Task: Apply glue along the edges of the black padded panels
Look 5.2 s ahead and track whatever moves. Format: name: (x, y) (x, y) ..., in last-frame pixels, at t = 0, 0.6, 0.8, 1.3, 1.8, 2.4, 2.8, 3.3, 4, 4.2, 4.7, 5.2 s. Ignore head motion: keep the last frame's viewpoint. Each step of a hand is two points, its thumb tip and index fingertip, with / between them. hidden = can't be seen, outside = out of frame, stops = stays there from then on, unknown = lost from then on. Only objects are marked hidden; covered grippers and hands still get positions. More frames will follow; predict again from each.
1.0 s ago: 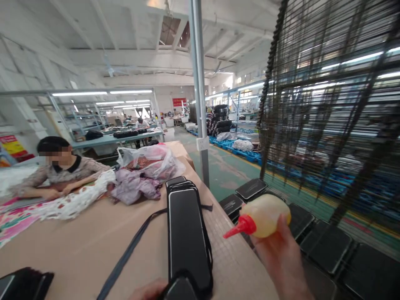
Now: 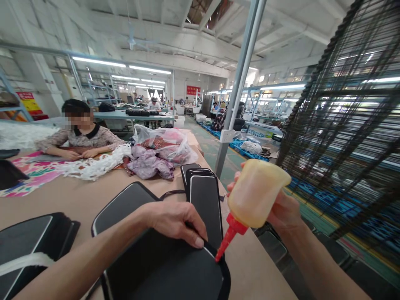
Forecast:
glue squeeze bottle with red nozzle: (255, 196) (282, 202) (281, 202) (273, 194) (264, 198) (259, 205) (260, 210) (262, 212) (262, 212) (266, 212) (263, 206) (258, 205)
black padded panel with white edging: (159, 258) (173, 271) (169, 267) (160, 253) (158, 251) (158, 256) (157, 257) (158, 255) (159, 249) (161, 246) (174, 235) (175, 237)
left hand: (214, 252)/(207, 262) (233, 263)/(222, 269) (226, 246)/(214, 256) (205, 221)/(196, 232) (198, 215)/(189, 222) (194, 210)/(183, 217) (192, 209)/(182, 216) (192, 206)/(186, 214) (184, 199)/(183, 205) (181, 196)/(180, 200) (179, 195)/(176, 201) (181, 196)/(176, 202)
right hand: (276, 189)/(246, 163) (310, 195)/(267, 167) (310, 199)/(271, 170) (293, 194)/(276, 174) (279, 197)/(265, 177) (275, 204)/(254, 185) (274, 209)/(255, 189) (276, 211)/(258, 190) (273, 211)/(261, 193) (275, 213)/(270, 196) (270, 207)/(276, 191) (267, 206)/(272, 190)

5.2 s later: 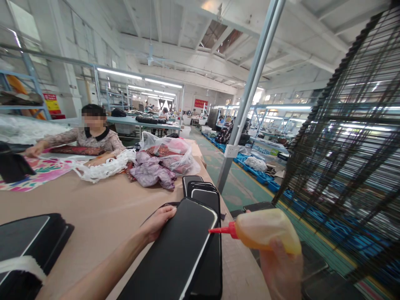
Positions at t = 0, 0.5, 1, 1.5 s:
glue squeeze bottle with red nozzle: (264, 231) (261, 234) (257, 239) (257, 242)
black padded panel with white edging: (172, 257) (170, 264) (167, 268) (169, 271)
right hand: (274, 233)/(279, 215) (271, 237)/(270, 217) (267, 243)/(263, 219) (266, 249)/(262, 224)

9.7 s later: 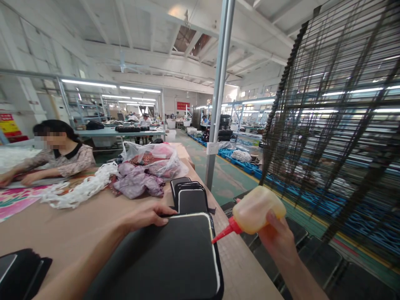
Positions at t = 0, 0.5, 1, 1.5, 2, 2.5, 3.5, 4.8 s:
glue squeeze bottle with red nozzle: (256, 211) (256, 216) (255, 220) (255, 221) (263, 224) (259, 219) (246, 223) (236, 233)
black padded panel with white edging: (161, 258) (157, 259) (155, 259) (153, 258) (159, 252) (167, 248) (166, 253) (163, 258)
left hand: (169, 226)/(183, 219) (168, 225)/(182, 218) (166, 224)/(180, 219) (164, 223)/(177, 217) (165, 221)/(176, 212) (169, 222)/(178, 214) (170, 221)/(178, 214) (169, 219)/(174, 217)
right hand: (269, 208)/(261, 191) (269, 213)/(258, 194) (268, 217)/(256, 197) (268, 218)/(257, 199) (272, 223)/(274, 206) (265, 219)/(270, 207) (251, 222)/(256, 208) (240, 232)/(244, 215)

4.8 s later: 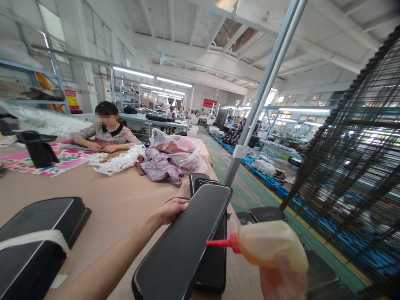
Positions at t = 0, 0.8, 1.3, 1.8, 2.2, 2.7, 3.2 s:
glue squeeze bottle with red nozzle: (269, 246) (263, 250) (260, 256) (264, 247) (260, 203) (272, 210) hidden
black padded panel with white edging: (184, 242) (185, 242) (186, 240) (185, 230) (197, 232) (209, 227) (224, 225)
left hand: (194, 207)/(197, 208) (192, 204)/(193, 205) (191, 202)/(192, 203) (187, 197)/(187, 197) (193, 210)/(201, 203) (205, 203)/(214, 193) (221, 202)/(229, 191)
right hand: (279, 246)/(280, 229) (273, 251)/(274, 232) (270, 255)/(269, 236) (276, 245)/(266, 229) (268, 204)/(270, 199) (280, 215)/(282, 208) unknown

